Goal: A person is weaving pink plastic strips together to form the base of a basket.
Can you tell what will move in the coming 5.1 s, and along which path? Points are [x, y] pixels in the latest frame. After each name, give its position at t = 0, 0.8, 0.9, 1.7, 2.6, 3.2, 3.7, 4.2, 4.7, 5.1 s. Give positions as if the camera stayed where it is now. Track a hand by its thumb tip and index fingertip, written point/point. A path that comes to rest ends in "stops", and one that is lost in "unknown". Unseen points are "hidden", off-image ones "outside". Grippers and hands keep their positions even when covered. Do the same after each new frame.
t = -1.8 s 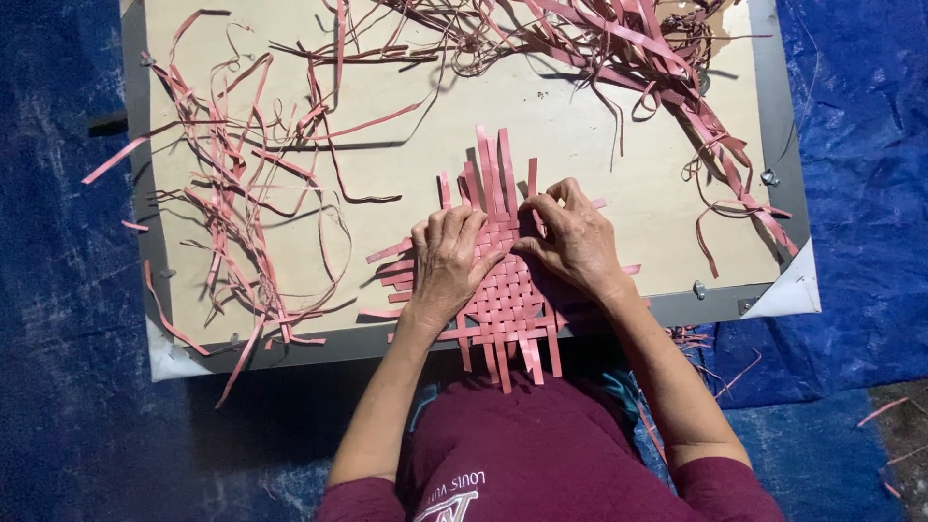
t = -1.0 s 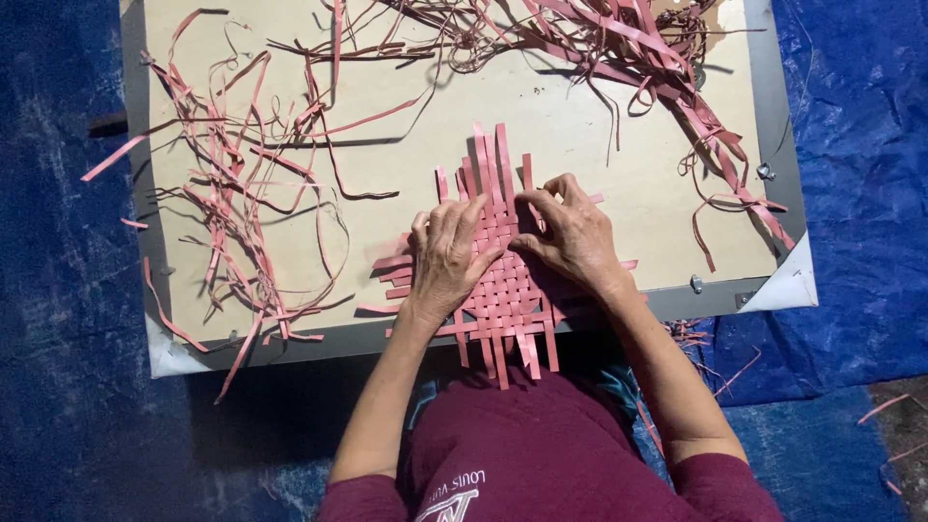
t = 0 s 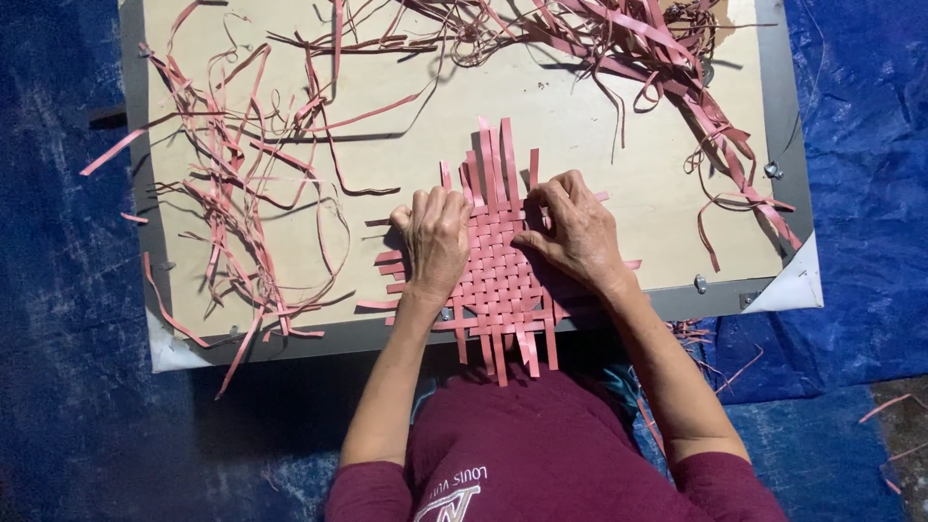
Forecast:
pink woven basket base: [497, 264] [498, 263] [499, 263] [495, 261] [494, 264] [493, 262] [495, 261] [496, 262] [496, 259] [516, 264]
left hand: [472, 209]/[461, 214] [486, 213]/[476, 223] [487, 215]/[478, 224] [427, 189]/[428, 198] [438, 209]/[452, 204] [462, 182]/[455, 185] [458, 175]/[453, 177] [468, 173]/[466, 175] [460, 201]/[448, 172] [513, 245]/[495, 185]
right hand: [514, 240]/[530, 199] [515, 238]/[524, 202] [515, 238]/[524, 202] [541, 216]/[542, 188] [479, 202]/[482, 197] [482, 203]/[480, 196] [481, 198]/[482, 194] [486, 190]/[487, 190] [492, 195]/[482, 182] [532, 244]/[536, 190]

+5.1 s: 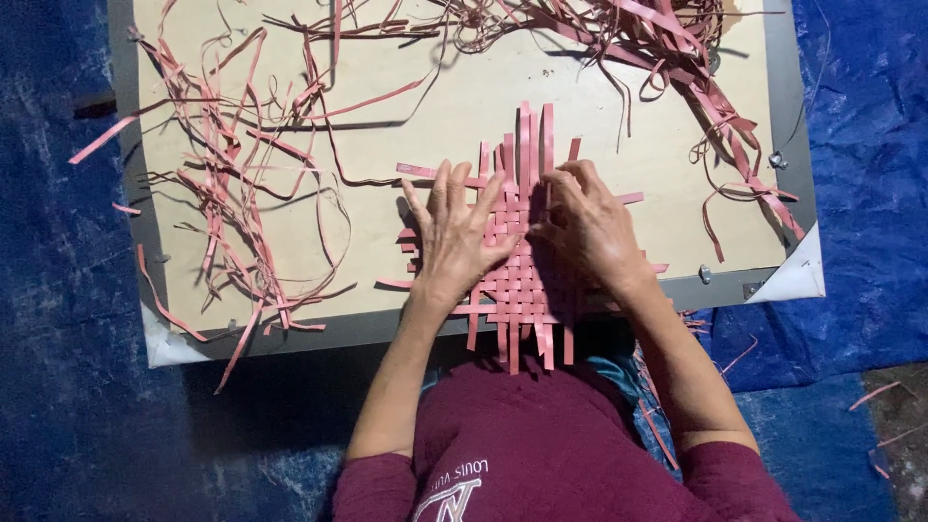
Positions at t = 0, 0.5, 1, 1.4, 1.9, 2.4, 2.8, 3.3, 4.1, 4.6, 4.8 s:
left hand: [518, 236]/[500, 175] [527, 227]/[512, 190] [527, 226]/[511, 193] [527, 224]/[507, 183] [525, 228]/[510, 178] [531, 230]/[507, 211] [527, 228]/[506, 208] [445, 263]/[454, 245] [464, 282]/[454, 242] [467, 269]/[441, 223] [469, 265]/[441, 220]

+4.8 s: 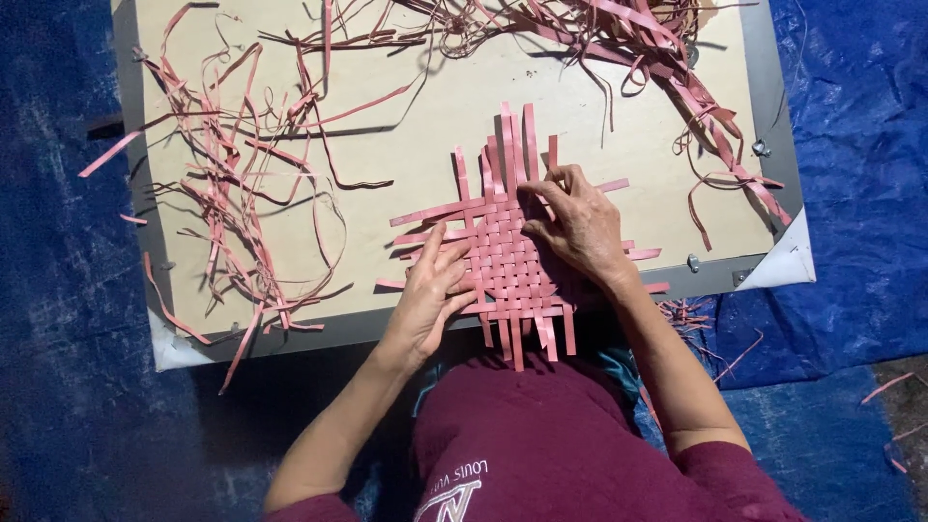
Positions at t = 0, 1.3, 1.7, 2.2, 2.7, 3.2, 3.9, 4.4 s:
pink woven basket base: [515, 254] [523, 242] [525, 238] [530, 234] [535, 241] [535, 241] [542, 251] [540, 250]
left hand: [465, 263]/[438, 221] [492, 252]/[461, 209] [485, 258]/[467, 210] [480, 254]/[482, 200] [532, 253]/[540, 224] [533, 256]/[541, 225] [538, 266]/[548, 232] [541, 266]/[552, 232]
right hand: [524, 227]/[523, 187] [579, 247]/[585, 204] [577, 243]/[584, 197] [601, 249]/[612, 199] [587, 301]/[602, 237] [586, 299]/[598, 235] [616, 264]/[606, 223] [631, 252]/[607, 223]

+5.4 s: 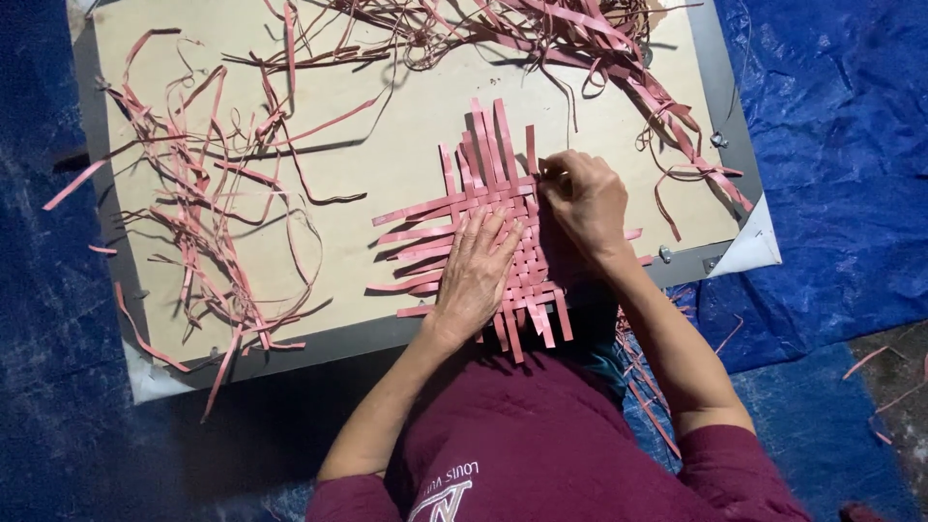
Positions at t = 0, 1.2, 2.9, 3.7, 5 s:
left hand: [512, 260]/[520, 227] [437, 195]/[430, 193] [395, 139]/[354, 97] [439, 177]/[440, 174] [438, 187]/[442, 184]
right hand: [543, 186]/[546, 169] [556, 194]/[544, 171] [564, 231]/[575, 233] [601, 175]/[606, 127] [472, 181]/[461, 176]

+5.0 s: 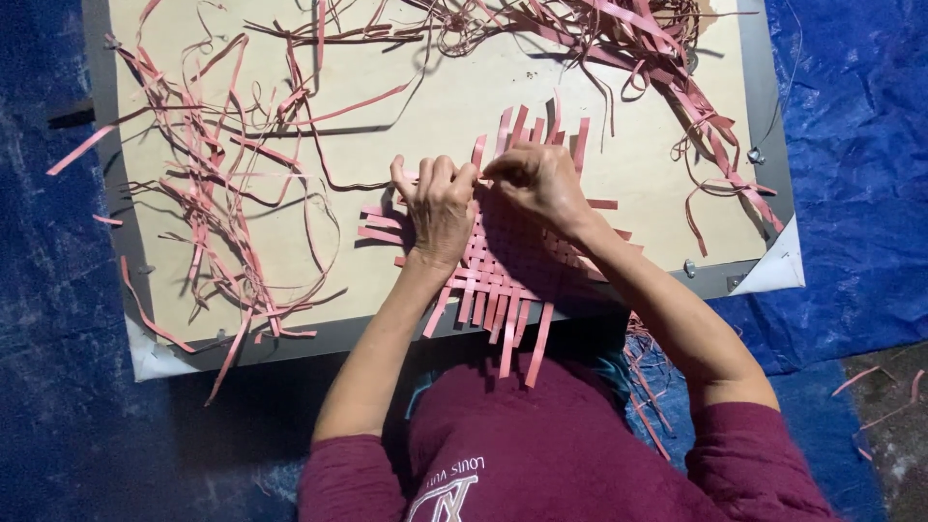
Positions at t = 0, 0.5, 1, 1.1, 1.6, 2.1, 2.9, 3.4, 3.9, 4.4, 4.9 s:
right hand: [499, 184]/[488, 179] [497, 187]/[488, 184] [500, 194]/[497, 193] [500, 194]/[497, 192] [500, 194]/[496, 192] [524, 144]/[508, 150] [528, 116]/[520, 110] [528, 171]/[529, 173] [491, 168]/[491, 170] [535, 188]/[524, 183] [533, 209]/[525, 204]

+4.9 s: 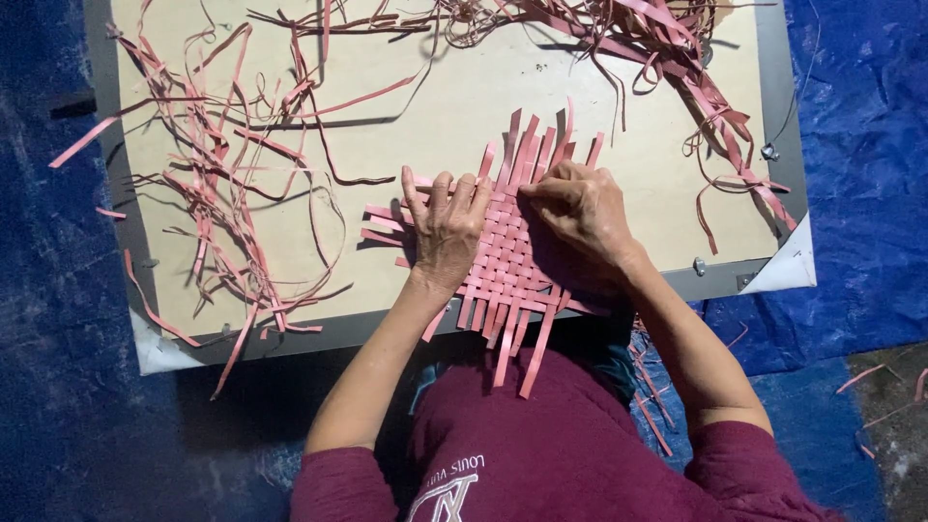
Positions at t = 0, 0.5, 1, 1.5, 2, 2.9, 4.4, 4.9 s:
pink woven basket base: [515, 246] [514, 248] [516, 250] [515, 250] [514, 250] [518, 252] [515, 266] [518, 268]
left hand: [477, 195]/[484, 183] [469, 192]/[486, 182] [517, 172]/[500, 169] [509, 168]/[494, 169] [509, 197]/[522, 187] [506, 197]/[513, 190] [540, 249]/[522, 207] [545, 246]/[521, 214]
right hand: [539, 204]/[531, 198] [538, 210]/[537, 201] [535, 212]/[539, 205] [536, 211]/[536, 203] [532, 199]/[528, 193] [539, 168]/[527, 138] [543, 261]/[555, 222] [546, 251]/[561, 226]

